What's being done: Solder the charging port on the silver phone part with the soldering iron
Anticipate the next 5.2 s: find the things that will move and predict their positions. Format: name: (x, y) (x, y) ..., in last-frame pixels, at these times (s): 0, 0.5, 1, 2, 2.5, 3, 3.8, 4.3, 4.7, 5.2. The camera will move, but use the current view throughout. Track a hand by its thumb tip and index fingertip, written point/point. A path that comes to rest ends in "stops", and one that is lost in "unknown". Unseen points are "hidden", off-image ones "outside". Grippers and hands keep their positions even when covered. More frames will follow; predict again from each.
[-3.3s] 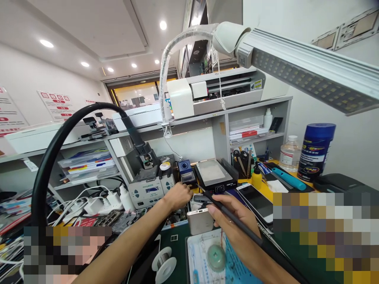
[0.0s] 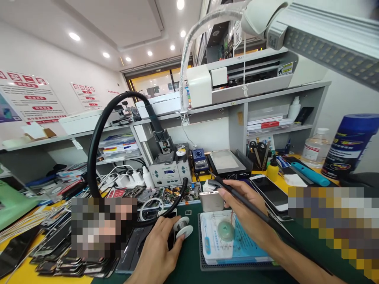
black soldering iron: (249, 205) (248, 202) (244, 194) (256, 191) (253, 194) (251, 198) (244, 198) (242, 197) (242, 197) (245, 199)
silver phone: (211, 201) (211, 200) (210, 198) (212, 197) (211, 196) stops
white solder wire spool: (183, 229) (188, 201) (181, 197) hidden hidden hidden hidden hidden hidden hidden
left hand: (180, 231)/(184, 219) (186, 205)/(188, 190) (184, 200)/(188, 189) (205, 197)/(208, 202) (205, 197)/(207, 200) stops
right hand: (222, 187)/(222, 181) (221, 187)/(221, 181) (220, 185)/(222, 179) (233, 176)/(230, 175) (237, 188)/(242, 190) (237, 193)/(243, 196) (235, 197)/(236, 196) (237, 197)/(235, 196) (236, 196)/(235, 196) (240, 199)/(237, 197)

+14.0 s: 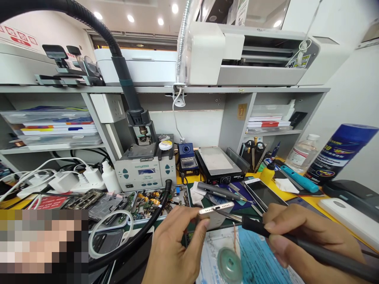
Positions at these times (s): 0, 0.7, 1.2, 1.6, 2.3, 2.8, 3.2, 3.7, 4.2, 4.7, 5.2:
black soldering iron: (282, 236) (282, 235) (281, 235) (282, 236) (284, 237) (287, 237) (298, 219) (301, 224) (293, 236) stops
right hand: (266, 230)/(269, 236) (262, 227)/(270, 233) (265, 226)/(271, 233) (266, 227)/(271, 234) (267, 229)/(274, 236) (268, 226)/(274, 234) (280, 206)/(280, 213) (279, 211)/(281, 213) (274, 227)/(280, 230) (272, 227)/(277, 231) (272, 226)/(277, 229)

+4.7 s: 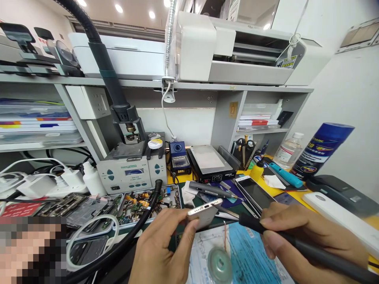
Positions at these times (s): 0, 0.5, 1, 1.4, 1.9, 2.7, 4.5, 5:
black soldering iron: (280, 235) (279, 236) (279, 239) (278, 241) (278, 243) (279, 242) (279, 244) (284, 242)
right hand: (261, 226)/(266, 230) (261, 224)/(265, 228) (264, 230)/(267, 235) (267, 232)/(268, 237) (265, 230)/(266, 234) (265, 230)/(267, 236) (267, 232)/(267, 239) (268, 233)/(274, 239)

